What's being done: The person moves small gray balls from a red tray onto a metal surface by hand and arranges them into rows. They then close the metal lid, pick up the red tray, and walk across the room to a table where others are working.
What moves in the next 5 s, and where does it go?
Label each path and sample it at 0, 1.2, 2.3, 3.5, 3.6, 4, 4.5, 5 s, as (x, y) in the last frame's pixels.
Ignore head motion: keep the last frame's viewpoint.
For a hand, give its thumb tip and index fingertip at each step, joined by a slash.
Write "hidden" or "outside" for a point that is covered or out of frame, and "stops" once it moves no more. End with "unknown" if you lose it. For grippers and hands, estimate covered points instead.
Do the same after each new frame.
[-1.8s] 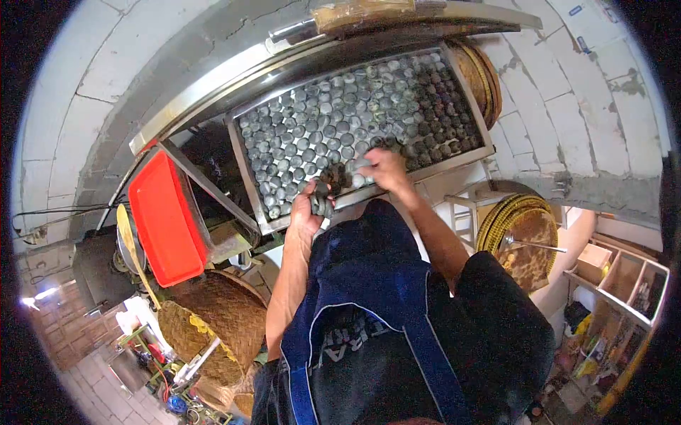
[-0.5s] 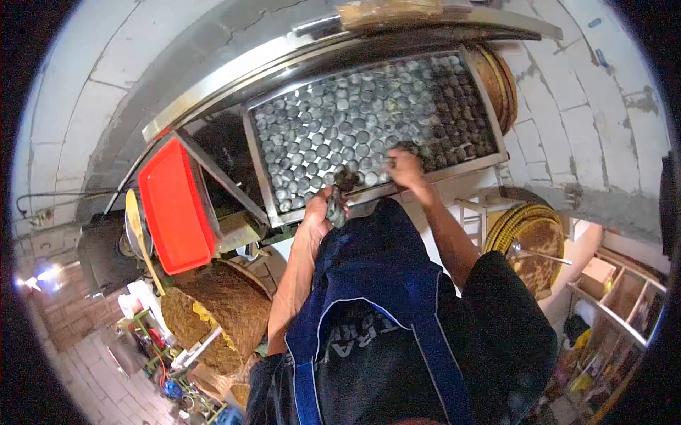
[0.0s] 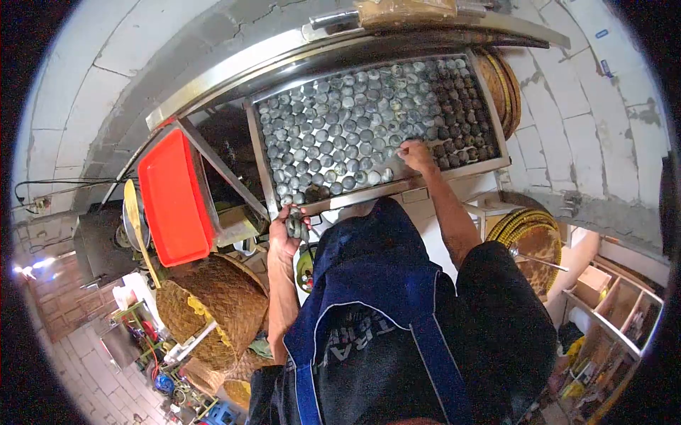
handful of small gray balls: (296, 224) (327, 203) hidden hidden hidden hidden hidden hidden
left hand: (285, 204)/(295, 206) (315, 186)/(331, 192) (307, 224)/(306, 220) (297, 273)/(299, 269) (297, 273)/(298, 269) (301, 276)/(300, 271) (302, 278)/(305, 276) (309, 294)/(309, 290)
right hand: (400, 154)/(404, 148) (397, 169)/(403, 161) (404, 168)/(409, 148) (410, 163)/(413, 149) (409, 158)/(412, 144) (396, 155)/(406, 139) (351, 138)/(344, 127) (341, 136)/(339, 128)

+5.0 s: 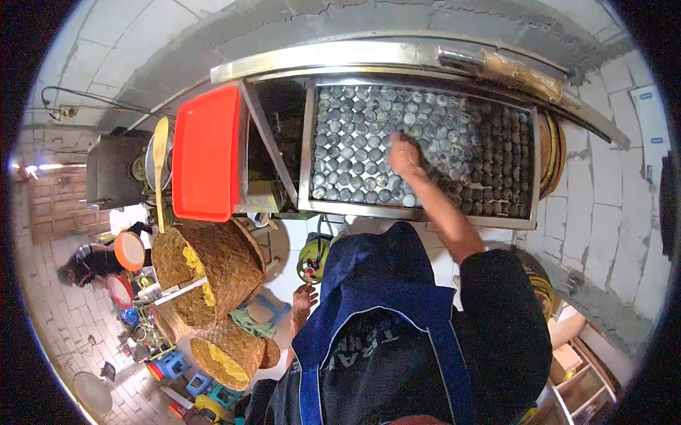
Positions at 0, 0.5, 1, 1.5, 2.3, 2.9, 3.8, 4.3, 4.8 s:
left hand: (310, 287)/(310, 283) (304, 277)/(305, 276) (303, 289)/(304, 285) (297, 280)/(304, 277) (299, 269)/(300, 265) (307, 270)/(308, 269) (281, 270)/(285, 270) (271, 271)/(273, 269) (272, 273)/(273, 272)
right hand: (395, 151)/(395, 141) (398, 148)/(402, 138) (383, 156)/(398, 130) (442, 147)/(466, 136) (428, 177)/(441, 150) (370, 184)/(365, 156) (331, 136)/(340, 110) (322, 125)/(334, 103) (316, 141)/(317, 117)

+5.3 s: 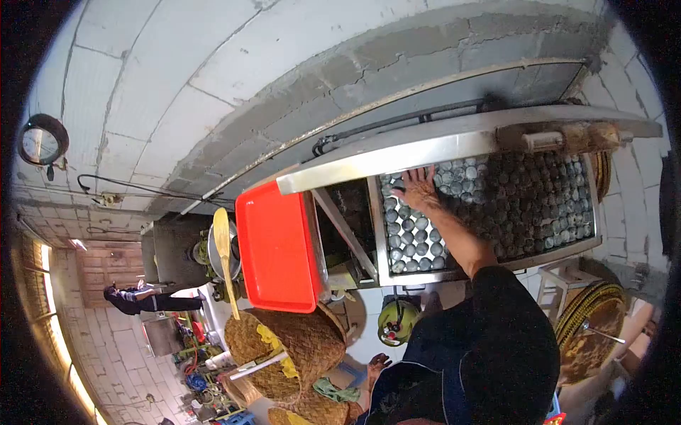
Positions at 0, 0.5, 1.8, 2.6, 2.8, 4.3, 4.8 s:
right hand: (395, 190)/(403, 164) (436, 172)/(447, 155) (485, 169)/(498, 145) (541, 147)/(560, 134) (550, 155)/(568, 147) (483, 233)/(486, 200) (461, 235)/(458, 207)

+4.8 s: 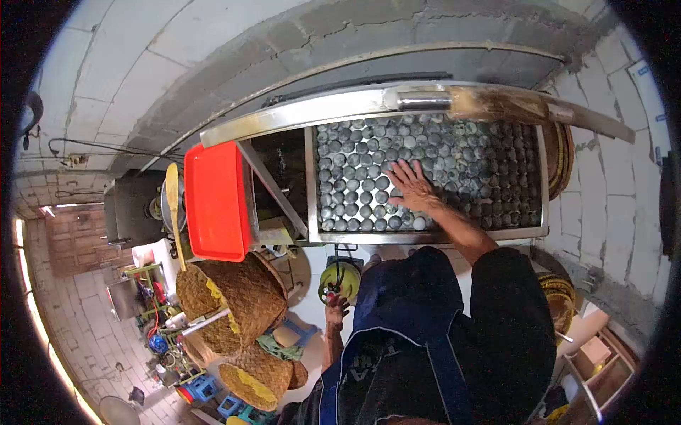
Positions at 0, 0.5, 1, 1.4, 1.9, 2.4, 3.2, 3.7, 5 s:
hinged metal oven lid: (415, 101) (415, 101) (415, 101) (415, 101) (415, 101) (415, 101) (415, 101) (415, 101) (428, 83)
left hand: (342, 299)/(342, 296) (349, 312)/(349, 310) (340, 302)/(341, 301) (326, 304)/(329, 303) (318, 303)/(320, 300) (323, 308)/(325, 307) (317, 308)/(320, 307) (300, 303)/(302, 301) (266, 155)/(267, 161)
right hand: (387, 200)/(386, 171) (379, 204)/(375, 174) (360, 188)/(360, 160) (355, 193)/(353, 164) (350, 174)/(344, 164) (355, 173)/(348, 168) (344, 189)/(343, 171) (336, 191)/(344, 161) (455, 127)/(485, 93)

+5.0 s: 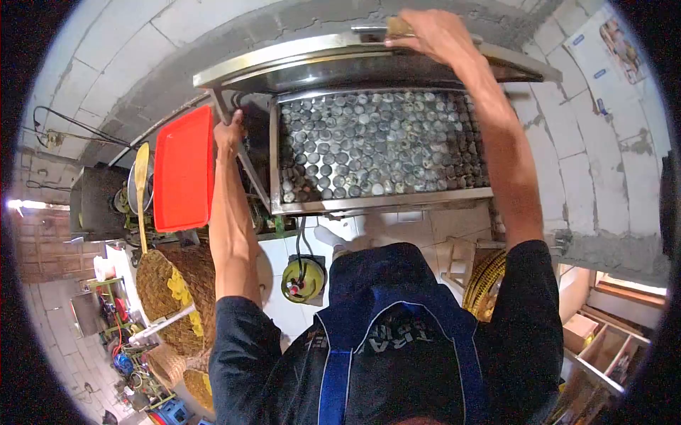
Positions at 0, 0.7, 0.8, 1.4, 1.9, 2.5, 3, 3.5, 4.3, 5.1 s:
red plastic tray: (185, 170) (185, 170) (185, 170) (185, 170) (185, 170) (187, 176) (214, 264) (310, 361) outside outside
hinged metal oven lid: (378, 58) (400, 146) (381, 146) (368, 149) (319, 149) (319, 149) (319, 149) (319, 149) hidden hidden
metal prop bar: (242, 152) (243, 268) (246, 275) (261, 282) (285, 252) hidden hidden hidden hidden hidden
left hand: (240, 110)/(240, 119) (226, 271)/(235, 264) (232, 280)/(241, 275) (243, 295)/(249, 287) (276, 239)/(280, 240) (272, 233)/(275, 235) (283, 293)/(286, 293) (389, 358)/(391, 357) (374, 423)/(374, 419) outside
right hand: (390, 44)/(410, 27) (391, 226)/(404, 211) (385, 233)/(394, 218) (383, 235)/(392, 220) (236, 209)/(241, 195) (193, 196)/(198, 194) (220, 262)/(214, 256) (312, 354)/(311, 353) outside outside

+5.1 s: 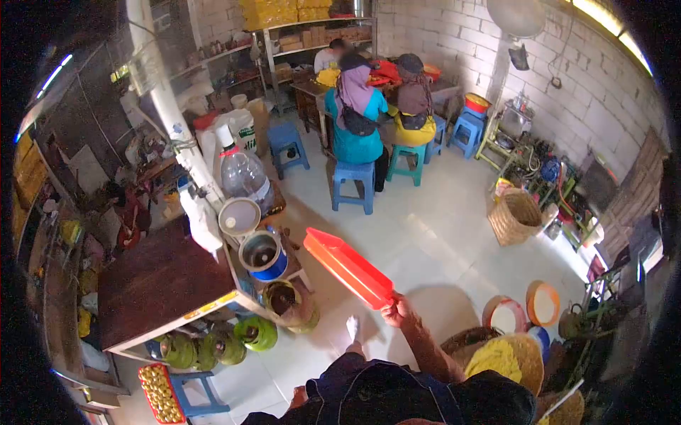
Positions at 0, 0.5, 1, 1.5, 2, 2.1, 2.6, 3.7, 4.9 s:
red plastic tray: (349, 268) (364, 215) (411, 179) (450, 137) (475, 117) (479, 110) (469, 79) (396, 72) (398, 70)
left hand: (307, 376)/(305, 375) (309, 256)/(312, 258) (340, 218)/(341, 222) (395, 158)/(395, 161) (434, 146)/(434, 147) (433, 149)/(431, 150) (441, 147)/(440, 149) (459, 122)/(461, 123) (472, 136)/(473, 140)
right hand: (391, 290)/(385, 293) (393, 229)/(396, 231) (426, 189)/(424, 191) (458, 143)/(458, 145) (486, 123)/(487, 125) (491, 116)/(492, 117) (479, 86)/(481, 88) (409, 73)/(406, 74) (463, 95)/(461, 97)

